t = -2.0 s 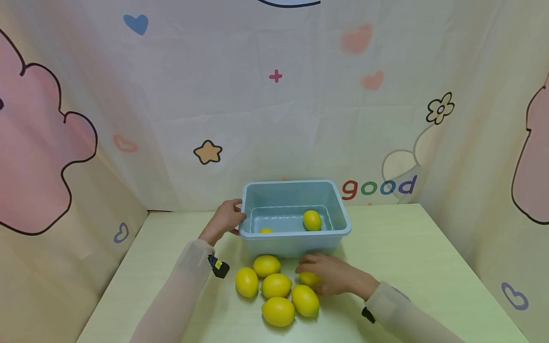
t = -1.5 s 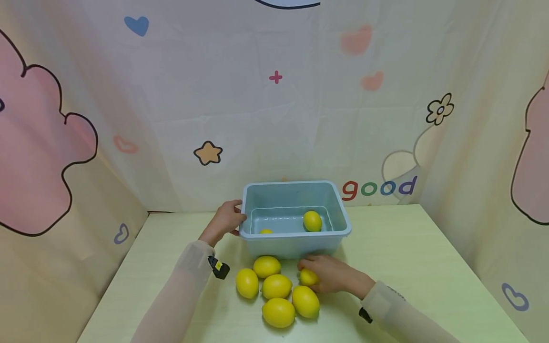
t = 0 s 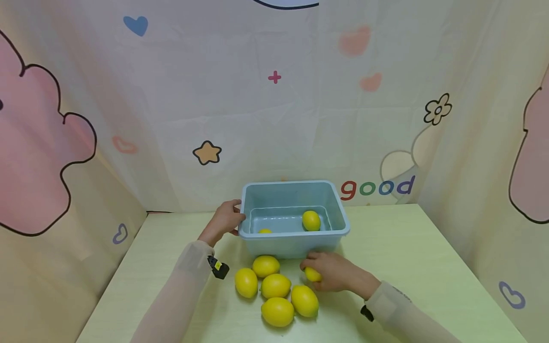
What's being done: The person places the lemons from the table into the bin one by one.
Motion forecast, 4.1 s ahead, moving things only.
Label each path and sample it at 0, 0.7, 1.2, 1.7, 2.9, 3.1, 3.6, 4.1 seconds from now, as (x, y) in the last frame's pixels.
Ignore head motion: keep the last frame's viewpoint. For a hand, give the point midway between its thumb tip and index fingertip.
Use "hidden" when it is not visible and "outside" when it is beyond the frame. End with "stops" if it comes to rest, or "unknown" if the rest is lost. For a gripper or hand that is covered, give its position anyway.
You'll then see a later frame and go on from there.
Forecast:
yellow lemon: (313, 273) (314, 266) (316, 253) (318, 238) (315, 210) (314, 204) (312, 196) (308, 188)
right hand: (308, 270) (309, 262) (309, 250) (310, 237) (308, 211) (308, 206) (305, 198) (302, 191)

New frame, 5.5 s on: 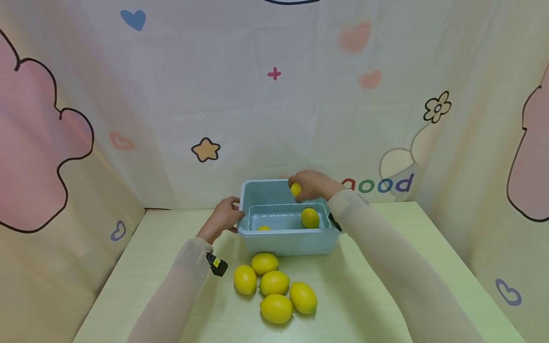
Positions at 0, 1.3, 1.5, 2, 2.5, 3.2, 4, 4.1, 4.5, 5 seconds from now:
yellow lemon: (297, 190) (278, 229) stops
right hand: (295, 193) (294, 200) (294, 199) (293, 197) (293, 199) (291, 209) (296, 235) (296, 239) (296, 261) (295, 282)

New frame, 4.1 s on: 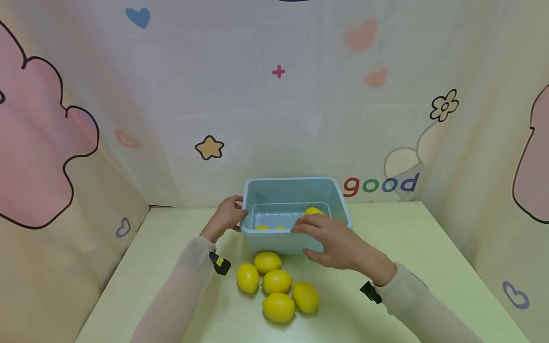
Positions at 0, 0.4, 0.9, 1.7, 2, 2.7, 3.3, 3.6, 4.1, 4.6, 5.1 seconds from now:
yellow lemon: (306, 296) (306, 296) (306, 296) (306, 297) (305, 297) (306, 300) (310, 300) (311, 299) (312, 292) (314, 283) (316, 268)
right hand: (299, 239) (299, 261) (298, 281) (298, 294) (298, 297) (300, 300) (304, 297) (304, 296) (306, 287) (305, 280) (306, 264)

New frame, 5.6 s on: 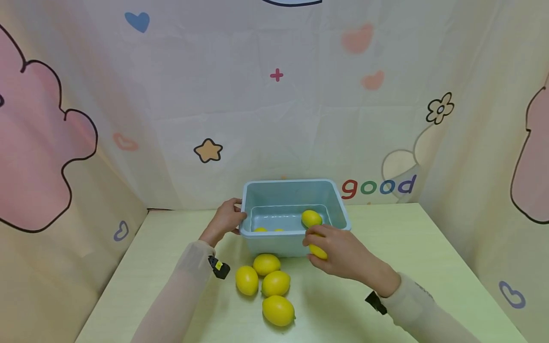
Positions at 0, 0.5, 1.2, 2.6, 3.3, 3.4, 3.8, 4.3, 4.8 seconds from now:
yellow lemon: (318, 251) (319, 234) (317, 212) (311, 182) (304, 180) (302, 181) (296, 183) (290, 190) (290, 219)
right hand: (307, 248) (308, 232) (306, 210) (305, 185) (298, 184) (297, 185) (292, 189) (286, 195) (287, 196)

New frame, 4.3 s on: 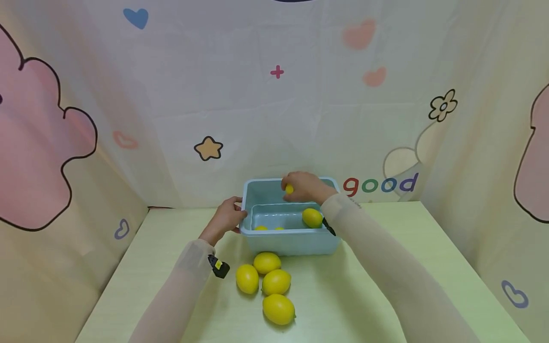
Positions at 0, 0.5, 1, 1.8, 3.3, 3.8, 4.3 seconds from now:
yellow lemon: (290, 189) (290, 217) stops
right hand: (286, 193) (288, 195) (292, 194) (312, 195) (339, 199) stops

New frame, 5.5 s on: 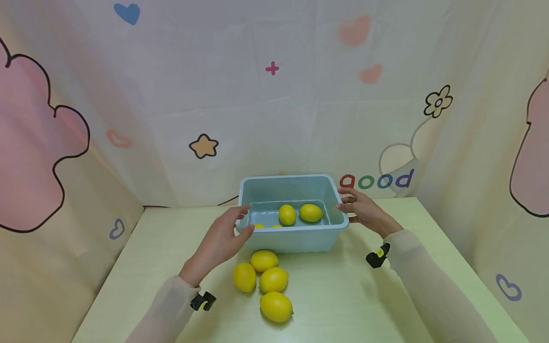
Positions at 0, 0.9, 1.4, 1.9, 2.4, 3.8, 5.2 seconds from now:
yellow lemon: (276, 307) (276, 307) (276, 307) (278, 308) (278, 310) (276, 309) (271, 226)
left hand: (257, 215) (278, 271) (285, 293) (287, 303) (288, 307) (287, 304) (282, 222)

